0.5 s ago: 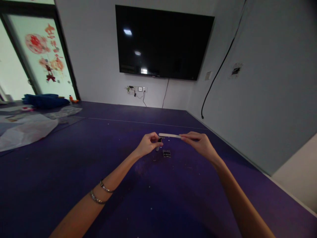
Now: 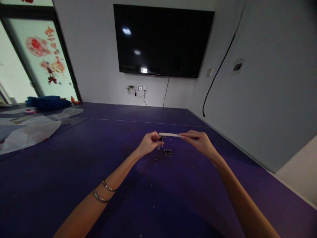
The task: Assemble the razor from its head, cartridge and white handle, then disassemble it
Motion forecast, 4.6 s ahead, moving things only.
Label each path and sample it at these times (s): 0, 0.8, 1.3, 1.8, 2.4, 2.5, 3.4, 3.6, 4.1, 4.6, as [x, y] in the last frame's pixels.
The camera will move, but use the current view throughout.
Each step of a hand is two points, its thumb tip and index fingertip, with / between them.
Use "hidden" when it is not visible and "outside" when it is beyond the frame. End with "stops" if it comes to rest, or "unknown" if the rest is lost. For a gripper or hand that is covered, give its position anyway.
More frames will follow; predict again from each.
razor handle with white grip: [160, 143] [160, 143] [160, 143] [160, 143] [152, 139] [153, 140] [156, 139] [154, 138] [158, 140] [157, 140]
long white cleaning brush: [172, 135] [172, 135] [171, 135] [173, 135] [174, 129] [173, 131] [168, 143] [168, 145] [168, 144] [166, 147]
left hand: [165, 144]/[159, 141] [164, 144]/[159, 141] [164, 145]/[159, 142] [165, 145]/[159, 142] [156, 132]/[158, 136] [155, 132]/[159, 137] [159, 138]/[158, 140] [158, 137]/[158, 140] [160, 139]/[160, 141] [161, 139]/[160, 142]
right hand: [183, 137]/[179, 135] [184, 137]/[180, 135] [183, 137]/[179, 135] [184, 137]/[181, 135] [179, 138]/[175, 130] [176, 141]/[173, 132] [172, 155]/[171, 144] [170, 157]/[170, 146] [169, 158]/[170, 146] [166, 159]/[168, 147]

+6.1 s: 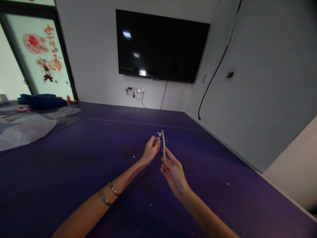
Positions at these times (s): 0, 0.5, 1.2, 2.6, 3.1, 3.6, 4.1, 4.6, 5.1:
long white cleaning brush: [164, 145] [166, 145] [163, 143] hidden hidden [170, 142] [171, 143] [171, 142] [174, 137]
left hand: [161, 141]/[159, 144] [159, 140]/[157, 142] [156, 137]/[155, 139] [160, 139]/[159, 146] stops

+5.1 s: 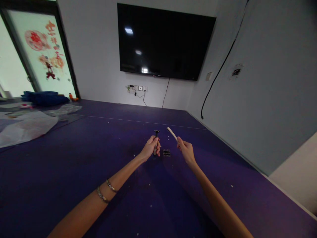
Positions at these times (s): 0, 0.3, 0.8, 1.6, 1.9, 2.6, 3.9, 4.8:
razor handle with white grip: [156, 144] [157, 140] [157, 142] [157, 142] [157, 141] [158, 156] stops
long white cleaning brush: [175, 137] [176, 135] [169, 146] [171, 144] [172, 142] [170, 141] [169, 143] [170, 145]
left hand: [160, 138]/[160, 141] [159, 141]/[162, 140] [157, 143]/[162, 141] [159, 142]/[162, 142] [159, 142]/[162, 142] [163, 151]/[161, 153] [162, 153]/[160, 155] [162, 153]/[161, 154]
right hand: [179, 138]/[178, 148] [181, 136]/[181, 142] [176, 142]/[178, 146] [178, 143]/[180, 147] [179, 143]/[181, 147] [176, 142]/[177, 145] [174, 144]/[175, 147] [176, 145]/[177, 150]

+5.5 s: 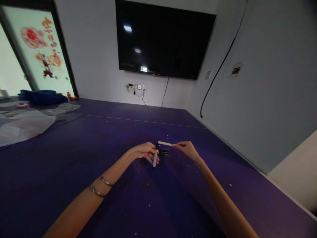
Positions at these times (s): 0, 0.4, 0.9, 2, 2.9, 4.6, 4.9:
razor handle with white grip: [155, 158] [156, 158] [155, 159] [153, 146] [153, 143] [154, 146] [154, 147]
long white cleaning brush: [169, 144] [169, 143] [168, 143] [173, 134] [163, 153] [160, 165] [160, 165]
left hand: [159, 153]/[158, 154] [160, 154]/[159, 155] [160, 155]/[158, 156] [157, 141]/[157, 141] [157, 137]/[157, 137] [159, 140]/[159, 141] [159, 141]/[159, 141]
right hand: [174, 144]/[174, 148] [174, 144]/[174, 147] [173, 143]/[173, 146] [176, 139]/[175, 137] [165, 155]/[166, 158] unknown

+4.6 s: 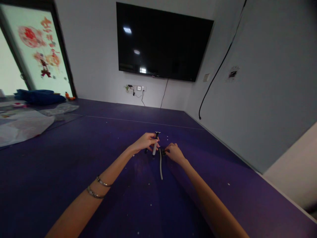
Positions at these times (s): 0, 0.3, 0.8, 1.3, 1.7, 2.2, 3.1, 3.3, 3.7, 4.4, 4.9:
dark razor blade cartridge: [164, 150] [165, 149] [166, 145] [165, 138] [163, 137] [163, 137] [162, 137] [162, 136] [162, 136] [160, 133] [154, 130]
left hand: [160, 141]/[160, 142] [160, 141]/[159, 142] [160, 144]/[158, 144] [162, 149]/[159, 147] [166, 151]/[161, 150] [165, 150]/[160, 150] [165, 148]/[161, 149] [164, 148]/[161, 150] [165, 147]/[162, 149] [163, 144]/[159, 141] [156, 136]/[159, 136]

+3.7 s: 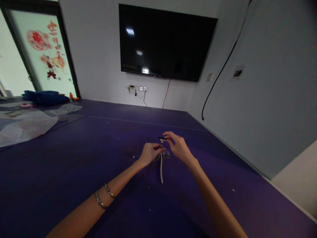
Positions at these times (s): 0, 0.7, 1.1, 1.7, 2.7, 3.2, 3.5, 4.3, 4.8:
razor handle with white grip: [160, 151] [159, 148] [156, 145] [156, 153] [153, 164] stops
dark razor blade cartridge: [162, 138] [161, 135] [155, 132] [156, 142] [153, 152] stops
small black razor head: [147, 153] [147, 153] [147, 153] [147, 153] [145, 151] [148, 147] [158, 145] [161, 147] [159, 145]
left hand: [166, 149]/[163, 151] [163, 145]/[160, 143] [157, 138]/[159, 138] unknown
right hand: [169, 141]/[162, 135] [168, 139]/[164, 132] [159, 148]/[156, 149] [155, 155]/[157, 160] [157, 158]/[159, 160] [162, 151]/[161, 153] [162, 147]/[161, 146] [163, 144]/[163, 142] [162, 147]/[162, 145]

